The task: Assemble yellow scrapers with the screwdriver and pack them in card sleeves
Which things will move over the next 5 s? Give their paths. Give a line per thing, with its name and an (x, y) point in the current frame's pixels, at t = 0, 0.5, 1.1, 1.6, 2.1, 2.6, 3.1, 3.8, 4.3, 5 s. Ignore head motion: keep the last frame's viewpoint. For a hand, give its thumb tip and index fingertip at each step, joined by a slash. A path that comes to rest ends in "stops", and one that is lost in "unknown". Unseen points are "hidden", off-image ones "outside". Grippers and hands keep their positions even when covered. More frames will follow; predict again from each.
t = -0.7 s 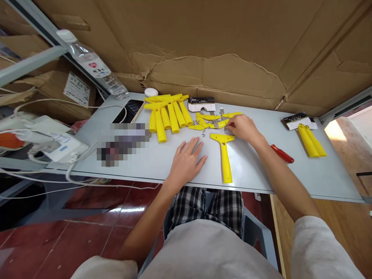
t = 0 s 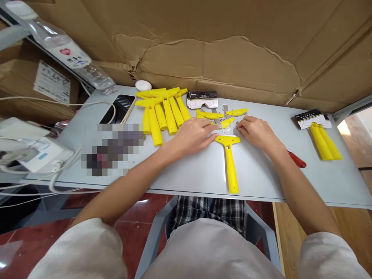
thin metal scraper blade: (226, 131) (218, 131) (223, 131) (223, 133) (224, 134) (224, 134) (224, 134) (223, 134) (223, 135) (226, 136)
left hand: (215, 133)/(216, 129) (210, 138)/(210, 140) (211, 140)/(218, 139) (211, 141)/(219, 141) (212, 141)/(217, 142) (212, 142)/(218, 141) (212, 142)/(218, 141) (211, 142)/(215, 141) (210, 141)/(208, 134) (211, 140)/(209, 141)
right hand: (242, 127)/(239, 128) (226, 136)/(224, 139) (240, 137)/(230, 140) (236, 148)/(227, 149) (234, 148)/(229, 150) (234, 148)/(228, 149) (233, 148)/(226, 149) (234, 148)/(226, 148) (234, 149)/(227, 147) (245, 143)/(237, 140)

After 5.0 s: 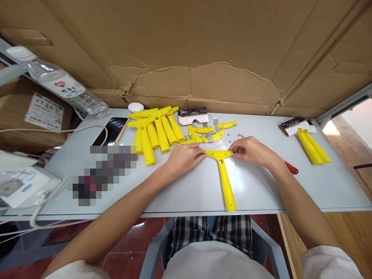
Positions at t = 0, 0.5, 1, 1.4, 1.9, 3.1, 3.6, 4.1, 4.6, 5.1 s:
yellow scraper: (224, 177) (225, 174) (225, 170) (225, 169) (225, 168) stops
left hand: (204, 155)/(202, 156) (204, 154)/(204, 156) (203, 150)/(205, 149) (204, 151)/(205, 149) (204, 150)/(204, 149) (204, 151)/(204, 149) (204, 150)/(204, 150) (196, 168)/(198, 158) (200, 176)/(200, 162) (199, 177)/(199, 162)
right hand: (237, 154)/(230, 152) (235, 151)/(226, 147) (232, 151)/(226, 146) (232, 149)/(226, 148) (231, 149)/(226, 145) (233, 147)/(226, 146) (234, 146)/(226, 145) (243, 147)/(236, 148) (240, 174)/(235, 158) (240, 174)/(235, 159)

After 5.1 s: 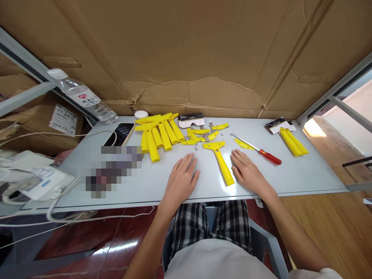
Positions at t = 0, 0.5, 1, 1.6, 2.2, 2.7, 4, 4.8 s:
yellow scraper: (221, 160) (221, 160) (221, 160) (219, 158) (214, 163) (212, 166) (200, 174) (203, 179)
left hand: (198, 170)/(197, 159) (197, 171)/(197, 160) (196, 170)/(198, 161) (227, 168)/(223, 166) (223, 159)/(212, 146) (218, 156)/(210, 152) (207, 170)/(205, 155) (212, 169)/(208, 168)
right hand: (233, 167)/(228, 155) (234, 146)/(228, 146) (231, 134)/(224, 133) (239, 135)/(235, 136) (239, 136)/(234, 136) (236, 139)/(232, 138) (235, 140)/(230, 140) (226, 141)/(221, 139)

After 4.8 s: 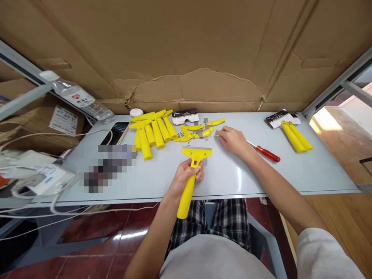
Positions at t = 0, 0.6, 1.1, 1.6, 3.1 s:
yellow scraper: (191, 177) (189, 163) (190, 155) (189, 158) (189, 159)
thin metal scraper blade: (198, 148) (197, 136) (199, 131) stops
left hand: (200, 168)/(197, 166) (200, 157)/(196, 153) (201, 152)/(199, 149) stops
right hand: (221, 137)/(216, 135) (222, 136)/(220, 138) (210, 138)/(209, 139) (208, 141)/(209, 142) (266, 157)/(265, 149)

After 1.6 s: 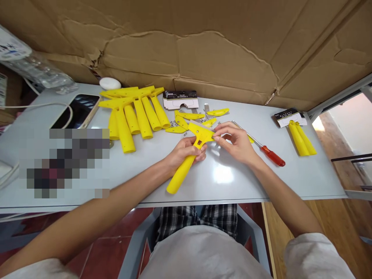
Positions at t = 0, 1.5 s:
right hand: (213, 139)/(213, 139) (270, 159)/(269, 149)

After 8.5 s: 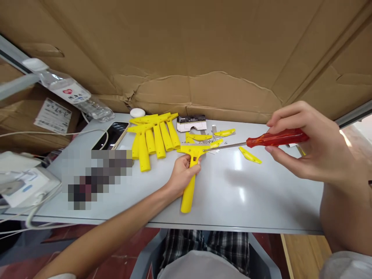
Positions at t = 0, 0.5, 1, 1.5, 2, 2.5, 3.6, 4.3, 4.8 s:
red-handled screwdriver: (252, 143) (252, 141) (250, 142) (252, 140) (259, 135) (254, 139) (252, 143) stops
right hand: (265, 146)/(268, 137) (266, 144)/(268, 133) (265, 145)/(268, 134) (261, 141)/(273, 129) (270, 133)/(284, 125) (263, 135)/(278, 129) (264, 145)/(273, 132) (268, 151)/(271, 138) (266, 150)/(271, 138)

